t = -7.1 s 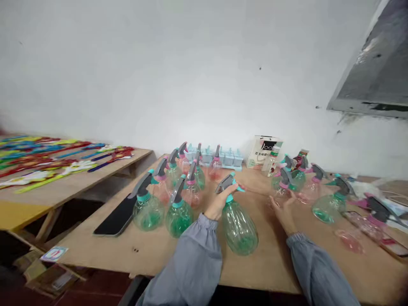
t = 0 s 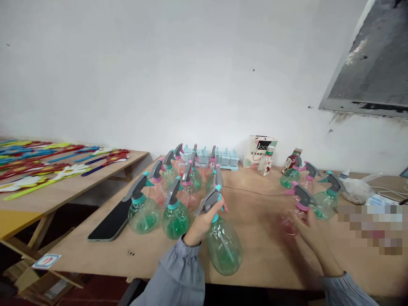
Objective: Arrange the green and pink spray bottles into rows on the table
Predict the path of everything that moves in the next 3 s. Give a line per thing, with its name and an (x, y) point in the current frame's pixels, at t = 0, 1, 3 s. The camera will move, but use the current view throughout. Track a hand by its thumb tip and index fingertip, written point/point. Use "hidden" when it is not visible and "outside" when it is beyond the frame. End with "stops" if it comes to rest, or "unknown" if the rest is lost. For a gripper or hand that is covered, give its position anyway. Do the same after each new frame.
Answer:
green spray bottle with teal collar: (223, 242) (217, 231) (219, 228)
pink spray bottle: (294, 219) (268, 211) (253, 205)
left hand: (226, 199)/(225, 210) (225, 202)/(224, 206) (226, 212)/(218, 195)
right hand: (290, 210)/(297, 207) (265, 202)/(274, 194) (268, 181)/(266, 184)

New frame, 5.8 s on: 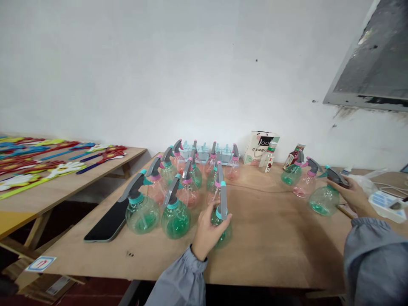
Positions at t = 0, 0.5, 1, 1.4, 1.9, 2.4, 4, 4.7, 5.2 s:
green spray bottle with teal collar: (324, 199) (306, 215) (256, 200) (261, 207) (260, 209) (252, 192) (239, 182) stops
pink spray bottle: (305, 184) (305, 184) (305, 184) (305, 184) (305, 184) (305, 184) (294, 194) (261, 206) (256, 208)
right hand: (322, 177)/(333, 176) (314, 190)/(312, 185) (273, 167)/(262, 168) (273, 170)/(262, 168) (269, 175)/(262, 173) (252, 174)/(254, 169) (292, 175)/(297, 172) (270, 182)/(268, 180) (266, 187)/(257, 184)

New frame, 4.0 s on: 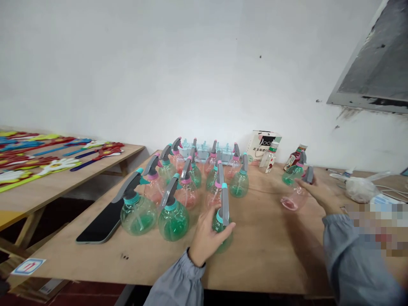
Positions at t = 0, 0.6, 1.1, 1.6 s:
pink spray bottle: (296, 196) (264, 208) (259, 211) (253, 208)
right hand: (294, 176)/(299, 173) (272, 183)/(270, 181) (269, 188)/(258, 185) (262, 189)/(257, 182)

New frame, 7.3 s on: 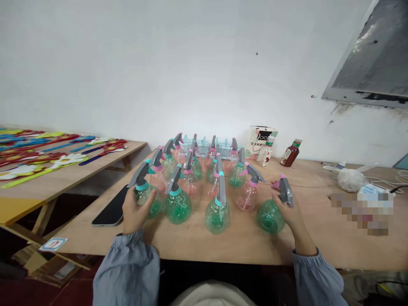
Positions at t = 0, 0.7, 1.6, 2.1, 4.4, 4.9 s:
green spray bottle with pink collar: (272, 214) (272, 213) (290, 223) (261, 236) (302, 204) (297, 173)
right hand: (270, 190)/(272, 184) (268, 191)/(270, 187) (306, 192)/(301, 178) (267, 195)/(263, 192) (294, 200)/(310, 196) (294, 166)/(306, 169)

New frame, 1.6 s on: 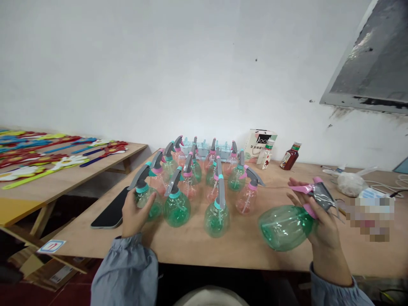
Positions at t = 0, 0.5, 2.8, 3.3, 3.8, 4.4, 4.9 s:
pink spray bottle: (247, 199) (247, 199) (247, 199) (247, 199) (247, 199) (244, 206) (248, 207)
green spray bottle with pink collar: (289, 226) (259, 239) (301, 208) (296, 176) (293, 175) stops
right hand: (305, 195)/(300, 181) (266, 198)/(262, 195) (293, 203)/(310, 200) (293, 169)/(305, 172) (249, 189)/(246, 172) (249, 179)/(247, 183) (250, 182)/(248, 183)

